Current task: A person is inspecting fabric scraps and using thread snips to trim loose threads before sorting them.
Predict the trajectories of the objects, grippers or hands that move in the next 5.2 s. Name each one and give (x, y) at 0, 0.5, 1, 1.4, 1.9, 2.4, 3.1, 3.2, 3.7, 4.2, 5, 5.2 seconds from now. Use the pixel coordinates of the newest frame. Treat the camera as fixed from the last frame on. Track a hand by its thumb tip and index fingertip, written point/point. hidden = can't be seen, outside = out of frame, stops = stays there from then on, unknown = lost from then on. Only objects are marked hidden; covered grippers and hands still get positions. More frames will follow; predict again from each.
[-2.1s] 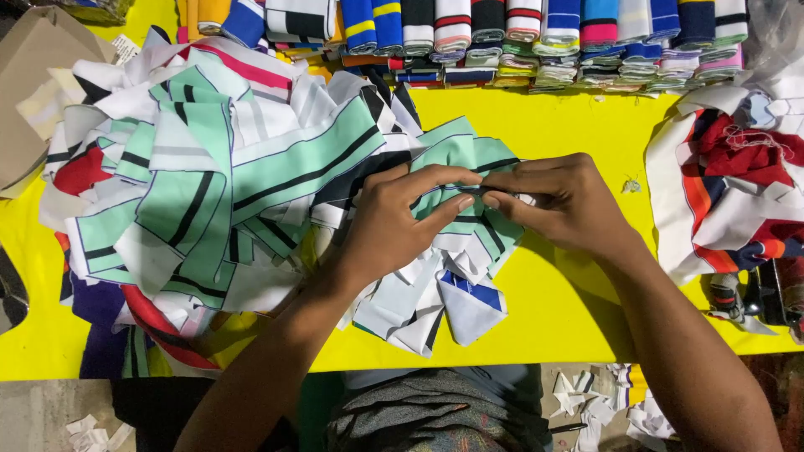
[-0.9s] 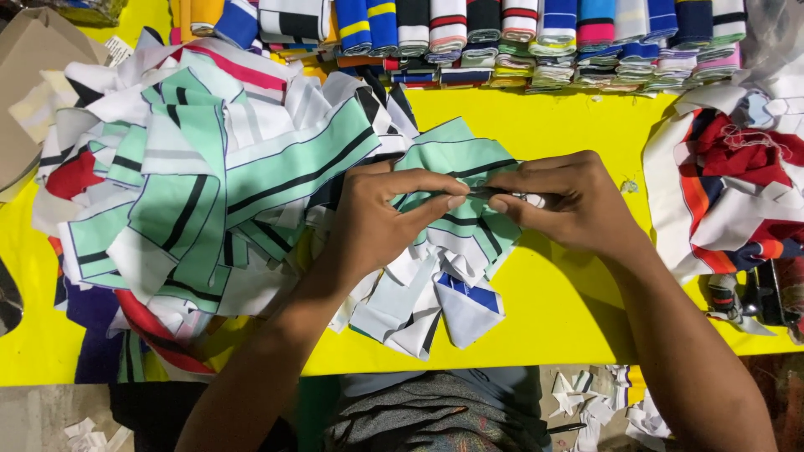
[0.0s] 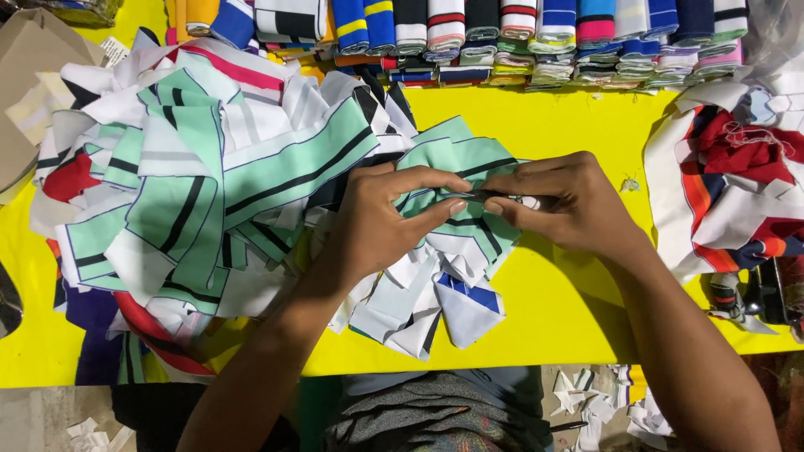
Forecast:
left hand: (462, 201)/(469, 188) (461, 202)/(469, 188) (463, 205)/(471, 187) (465, 206)/(474, 188) (465, 209)/(474, 190) (465, 209)/(475, 190) (465, 210)/(477, 190) (464, 211)/(476, 191) (466, 212)/(478, 190) (468, 212)/(479, 189) (445, 196)/(457, 193) (444, 197)/(459, 193)

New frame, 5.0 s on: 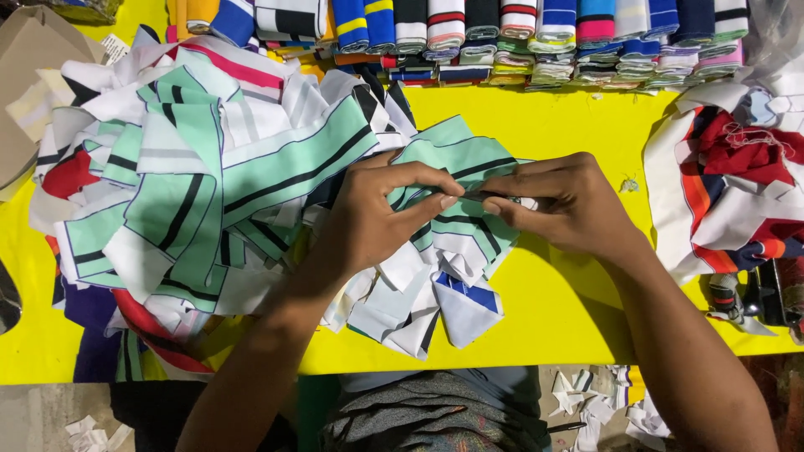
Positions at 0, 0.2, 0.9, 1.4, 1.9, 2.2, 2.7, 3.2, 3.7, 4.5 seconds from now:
left hand: (444, 195)/(456, 193) (443, 197)/(458, 193) (448, 203)/(462, 190) (453, 208)/(467, 195) (453, 208)/(467, 195) (452, 209)/(467, 194) (454, 210)/(470, 194) (456, 209)/(471, 191) (452, 210)/(472, 190) (443, 194)/(463, 173)
right hand: (491, 204)/(468, 182) (490, 203)/(468, 184) (489, 206)/(470, 183) (487, 210)/(465, 188) (484, 211)/(465, 186) (482, 211)/(465, 187) (481, 212)/(464, 188) (479, 214)/(461, 188) (479, 215)/(461, 189) (493, 204)/(472, 182)

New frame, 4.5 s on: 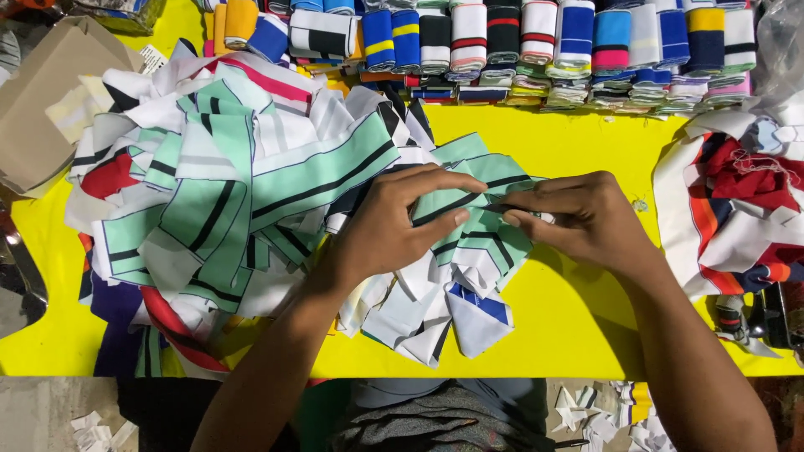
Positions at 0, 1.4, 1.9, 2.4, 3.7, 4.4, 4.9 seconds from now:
left hand: (463, 208)/(483, 189) (473, 213)/(483, 205) (478, 214)/(485, 197) (479, 211)/(483, 193) (475, 216)/(482, 203) (476, 218)/(487, 202) (478, 219)/(489, 205)

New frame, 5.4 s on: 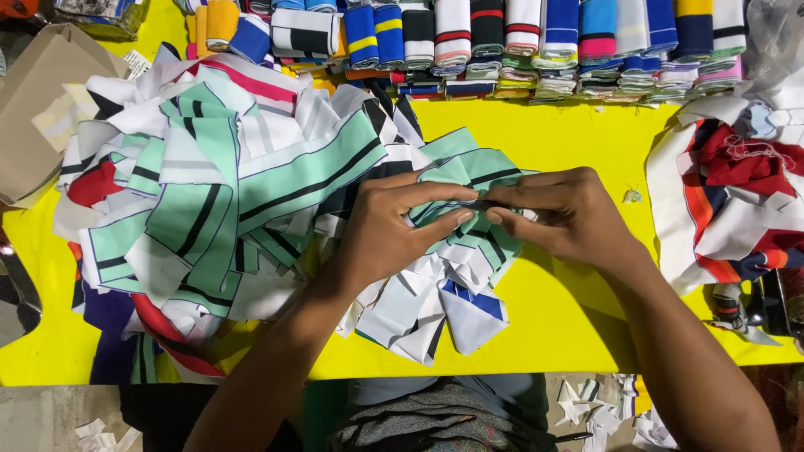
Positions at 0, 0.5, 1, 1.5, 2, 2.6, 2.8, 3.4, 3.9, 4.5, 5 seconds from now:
metal thread snips: (510, 208) (509, 209) (508, 210) (509, 211) (508, 211) (508, 211) (509, 212) (509, 212) (509, 212) (522, 188) (515, 184)
mint green fabric strip with black stripe: (446, 207) (444, 205) (444, 208) (447, 207) (445, 209) (446, 209) (447, 209) (447, 210) (448, 209) (445, 179) (464, 213)
left hand: (466, 212)/(475, 198) (464, 210)/(472, 195) (467, 213)/(477, 199) (467, 216)/(475, 200) (469, 216)/(477, 200) (468, 218)/(479, 201) (469, 217)/(480, 200) (467, 218)/(479, 203) (467, 218)/(477, 201) (432, 180)/(452, 147) (450, 224)/(470, 168)
right hand: (493, 214)/(475, 192) (493, 214)/(472, 192) (492, 215)/(472, 194) (494, 218)/(473, 197) (492, 216)/(470, 192) (489, 218)/(468, 196) (491, 218)/(469, 197) (489, 218)/(470, 194) (492, 218)/(472, 198) (520, 188)/(491, 179) (482, 216)/(481, 192)

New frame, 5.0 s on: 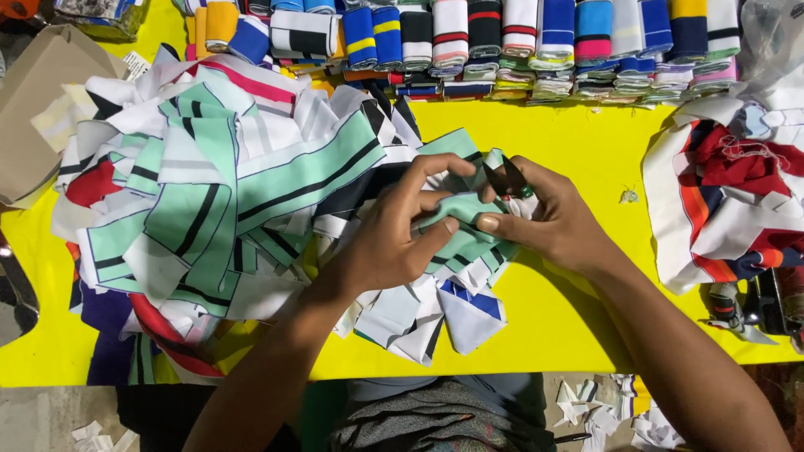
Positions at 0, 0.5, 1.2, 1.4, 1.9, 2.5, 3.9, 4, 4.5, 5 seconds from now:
metal thread snips: (513, 185) (553, 166) (545, 164) (545, 163) (545, 164) (547, 160) (513, 208) stops
mint green fabric strip with black stripe: (462, 213) (473, 199) (470, 185) (471, 190) (474, 191) (477, 189) (449, 200) stops
left hand: (448, 225)/(468, 168) (436, 196)/(434, 195) (427, 166)/(441, 118) (424, 186)/(469, 185) (432, 204)/(477, 213) (463, 212)/(480, 209) (462, 205)/(466, 185) (463, 208)/(467, 187) (464, 210)/(470, 190) (468, 215)/(476, 195)
right hand: (480, 217)/(479, 193) (503, 194)/(510, 166) (509, 188)/(511, 169) (511, 184)/(514, 169) (515, 184)/(516, 169) (512, 174)/(512, 158) (509, 218)/(484, 207) (510, 214)/(481, 204) (501, 211)/(475, 201) (496, 210)/(475, 195)

